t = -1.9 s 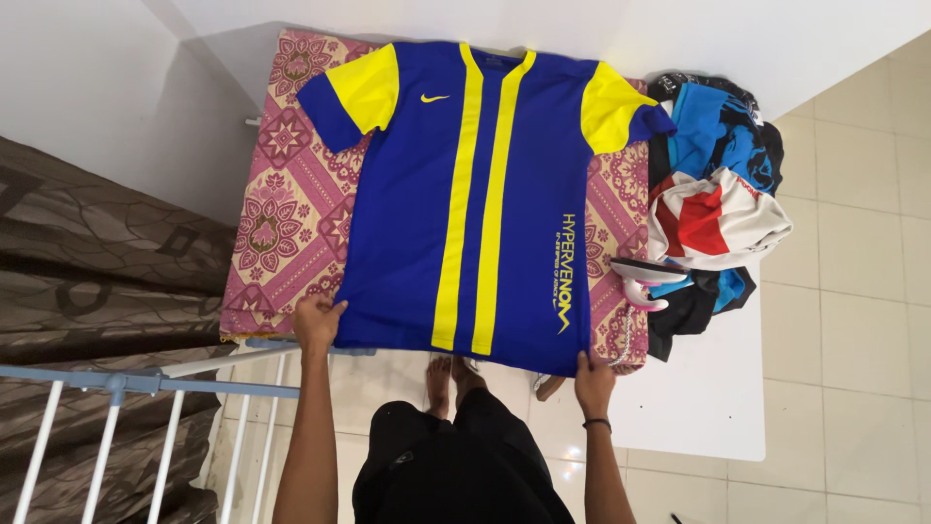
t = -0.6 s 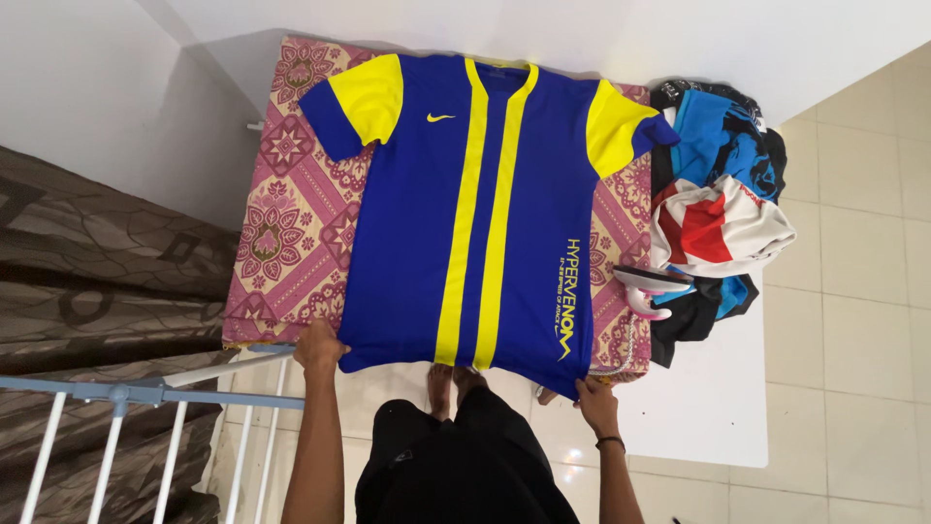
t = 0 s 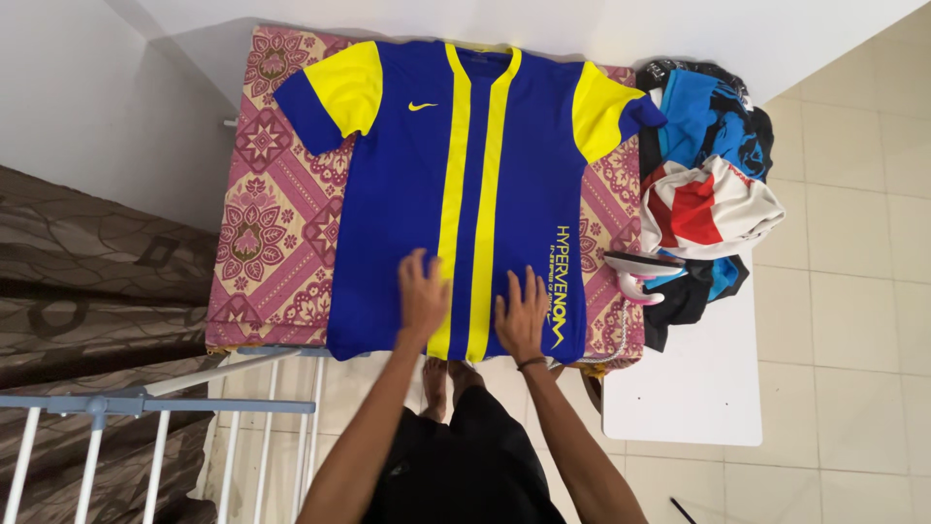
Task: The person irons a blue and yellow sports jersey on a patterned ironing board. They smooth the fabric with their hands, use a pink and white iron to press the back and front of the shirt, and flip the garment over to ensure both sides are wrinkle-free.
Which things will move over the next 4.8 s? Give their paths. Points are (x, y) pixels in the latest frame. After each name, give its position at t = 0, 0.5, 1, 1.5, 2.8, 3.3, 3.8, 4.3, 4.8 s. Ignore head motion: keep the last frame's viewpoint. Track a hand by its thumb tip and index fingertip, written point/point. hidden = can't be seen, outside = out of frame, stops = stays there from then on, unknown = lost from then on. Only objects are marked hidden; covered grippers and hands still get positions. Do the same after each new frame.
pink and white iron: (639, 274) (639, 274) (639, 274) (640, 256) (584, 274) (579, 257) (586, 259) (560, 273) (551, 264)
left hand: (448, 279)/(438, 257) (418, 306)/(402, 281) (418, 317)/(405, 293) (420, 320)/(409, 296) (510, 309)/(492, 278) (542, 329)/(524, 289) (542, 329)/(523, 289) (470, 310)/(436, 281) (467, 315)/(433, 282)
right hand: (500, 296)/(512, 272) (534, 320)/(557, 298) (604, 293)/(648, 284) (634, 273)/(638, 277) (559, 275)/(572, 282) (553, 253)/(567, 256) (563, 255)/(578, 260) (544, 272)/(560, 278) (536, 260)/(546, 272)

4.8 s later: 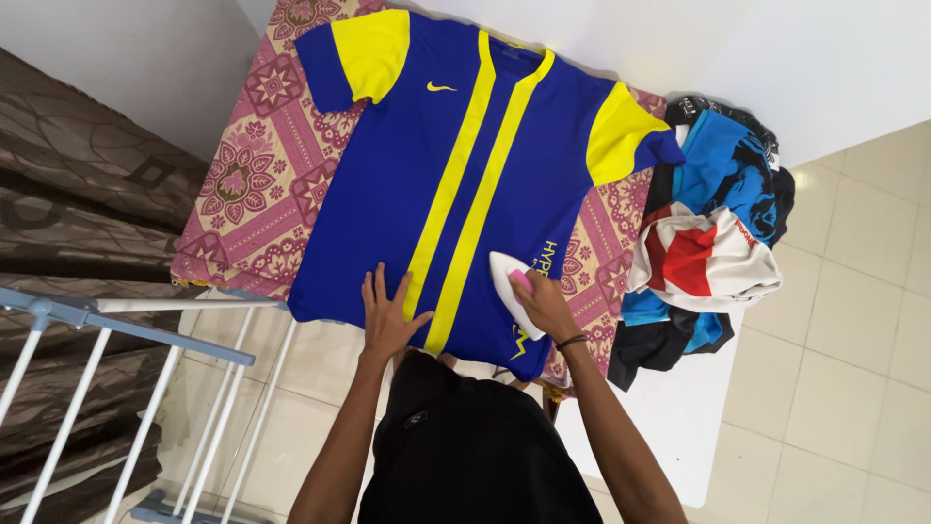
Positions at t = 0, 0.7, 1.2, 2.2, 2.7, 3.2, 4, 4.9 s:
pink and white iron: (516, 290) (535, 284) (546, 329) (497, 290) (502, 267) (472, 305) (432, 319) (386, 305)
left hand: (432, 312)/(406, 271) (429, 311)/(406, 272) (501, 337)/(497, 298) (445, 323)/(417, 282) (444, 336)/(407, 279) (444, 338)/(406, 280) (382, 320)/(344, 272) (337, 302)/(317, 263)
right hand: (512, 277)/(520, 292) (531, 270)/(544, 280) (550, 313)/(555, 330) (492, 280)/(504, 289) (497, 254)/(509, 268) (464, 295)/(475, 298) (424, 311)/(439, 316) (379, 294)/(395, 298)

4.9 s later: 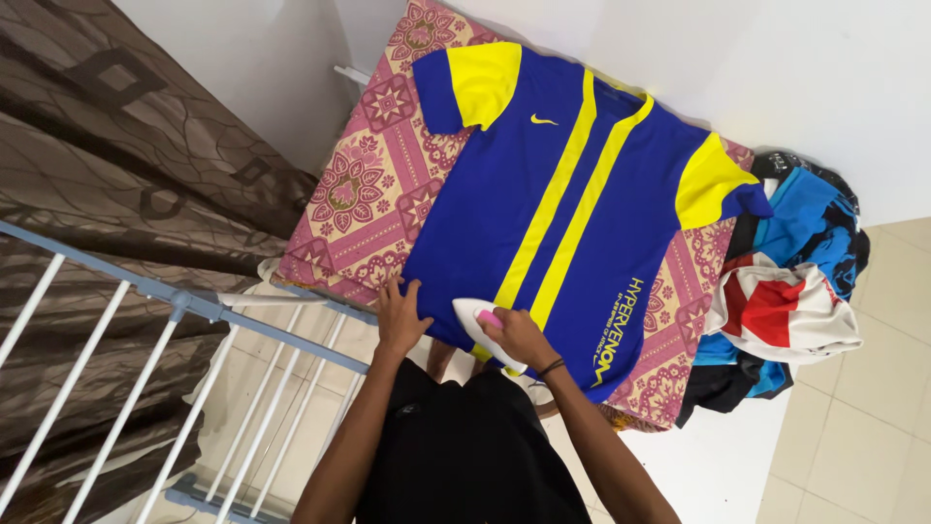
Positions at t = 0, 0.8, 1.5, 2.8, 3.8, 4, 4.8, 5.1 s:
pink and white iron: (487, 329) (472, 293) (494, 256) (464, 273) (468, 238) (478, 207) (478, 238) (495, 203)
left hand: (432, 320)/(418, 281) (432, 323)/(410, 281) (430, 323)/(403, 286) (428, 289)/(418, 261) (425, 261)/(418, 241) stops
right hand: (483, 318)/(493, 322) (466, 282)/(479, 293) (485, 237)/(501, 250) (456, 254)/(469, 270) (468, 220)/(471, 237) (479, 182)/(484, 199) (480, 218)/(485, 233) (499, 179)/(507, 193)

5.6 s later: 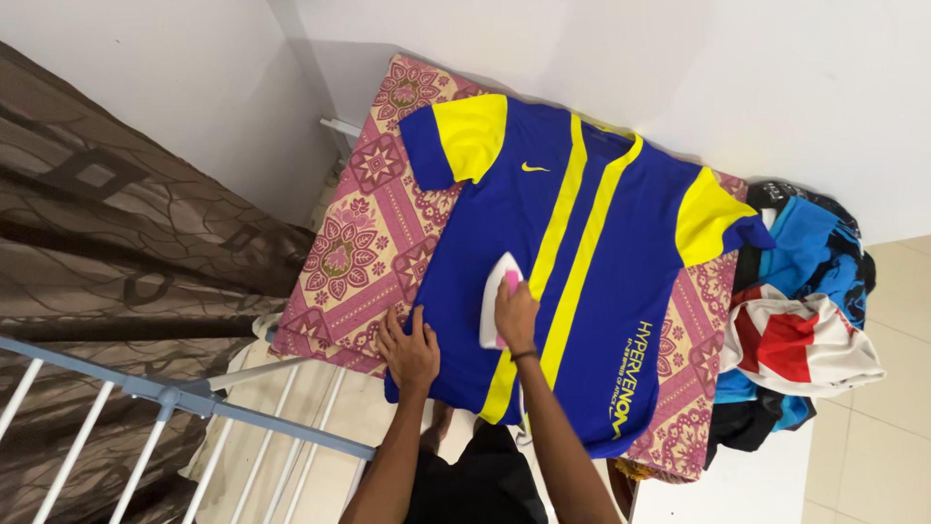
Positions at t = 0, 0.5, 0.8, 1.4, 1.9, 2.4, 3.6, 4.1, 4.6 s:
pink and white iron: (502, 300) (524, 279) (525, 318) (534, 329) (544, 334) (554, 352) (600, 392) (612, 406) (621, 403)
left hand: (426, 326)/(417, 306) (425, 326)/(416, 306) (426, 327)/(417, 307) (425, 331)/(416, 311) (490, 376)/(486, 346) (491, 378)/(487, 349) (516, 402)/(520, 372) (518, 401)/(520, 369) (530, 401)/(527, 366)
right hand: (504, 279)/(511, 293) (524, 257)/(531, 269) (528, 298)/(534, 309) (538, 307)/(544, 319) (547, 315)/(553, 325) (561, 334)/(565, 345) (614, 371)/(612, 385) (626, 388)/(622, 403) (633, 385)/(630, 401)

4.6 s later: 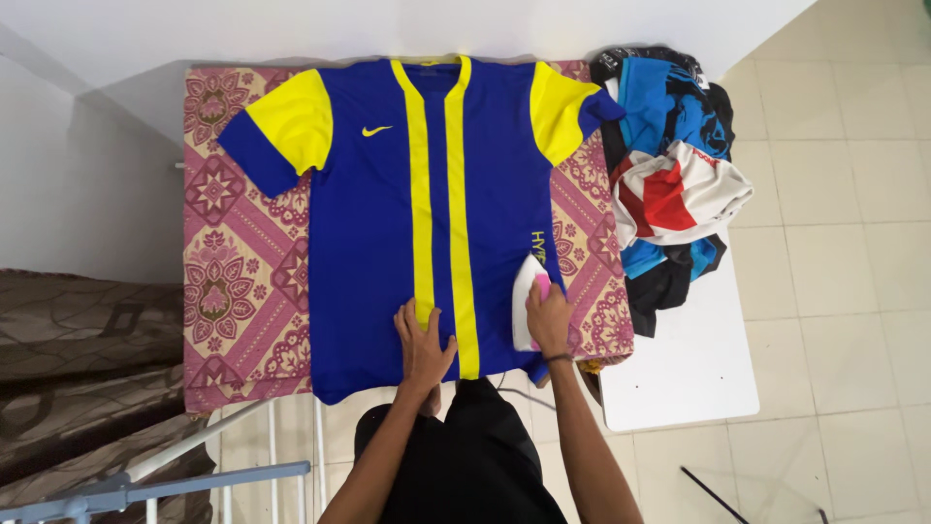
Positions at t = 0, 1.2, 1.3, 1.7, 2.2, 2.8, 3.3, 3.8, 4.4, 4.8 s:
pink and white iron: (532, 301) (556, 270) (556, 264) (559, 246) (558, 239) (558, 224) (551, 233) (541, 206) (523, 214) (505, 246)
left hand: (453, 336)/(436, 307) (540, 350)/(552, 326) (540, 351)/(553, 326) (560, 365)/(569, 331) (550, 372)/(569, 337) (551, 369)/(569, 333) (551, 370)/(569, 334) (553, 373)/(568, 334) (550, 373)/(567, 336) (549, 374)/(562, 342)
right hand: (534, 280)/(542, 295) (554, 252)/(561, 264) (555, 245)/(562, 257) (558, 226)/(564, 237) (556, 217)/(564, 227) (558, 202)/(566, 211) (546, 213)/(556, 225) (538, 182)/(547, 196) (519, 191)/(530, 204) (497, 228)/(509, 238)

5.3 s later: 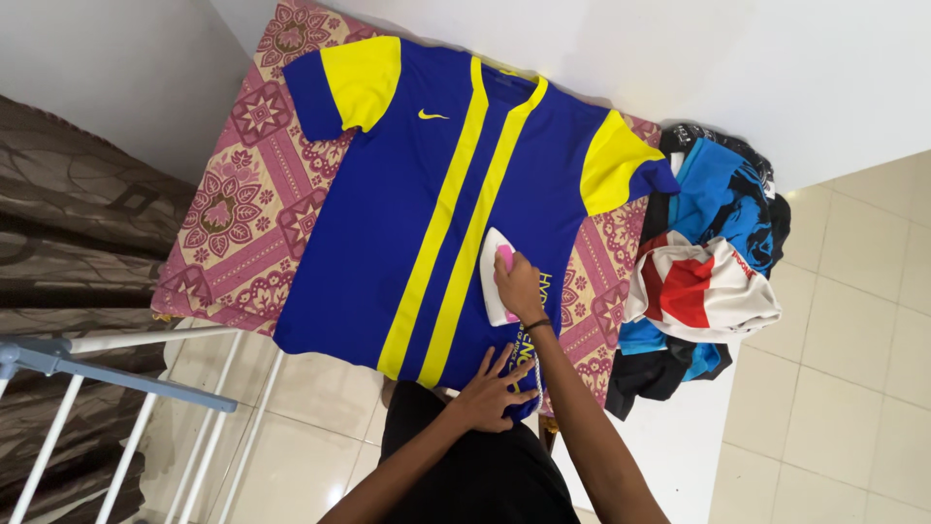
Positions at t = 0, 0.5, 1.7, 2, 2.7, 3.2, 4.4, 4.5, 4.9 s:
pink and white iron: (500, 274) (502, 264) (532, 294) (528, 302) (459, 288) (464, 290) (466, 241) (458, 239) (442, 238)
left hand: (507, 421)/(534, 396) (437, 343)/(419, 308) (425, 331)/(397, 293) (410, 291)/(395, 247) (386, 289)/(379, 233) (384, 289)/(376, 235) (342, 267)/(325, 233) (333, 265)/(317, 235) (312, 261)/(305, 232)
right hand: (499, 254)/(506, 268) (499, 245)/(510, 257) (537, 273)/(542, 287) (533, 282)/(536, 296) (466, 269)/(472, 283) (468, 273)/(473, 288) (466, 218)/(476, 236) (455, 218)/(467, 234) (435, 216)/(449, 229)

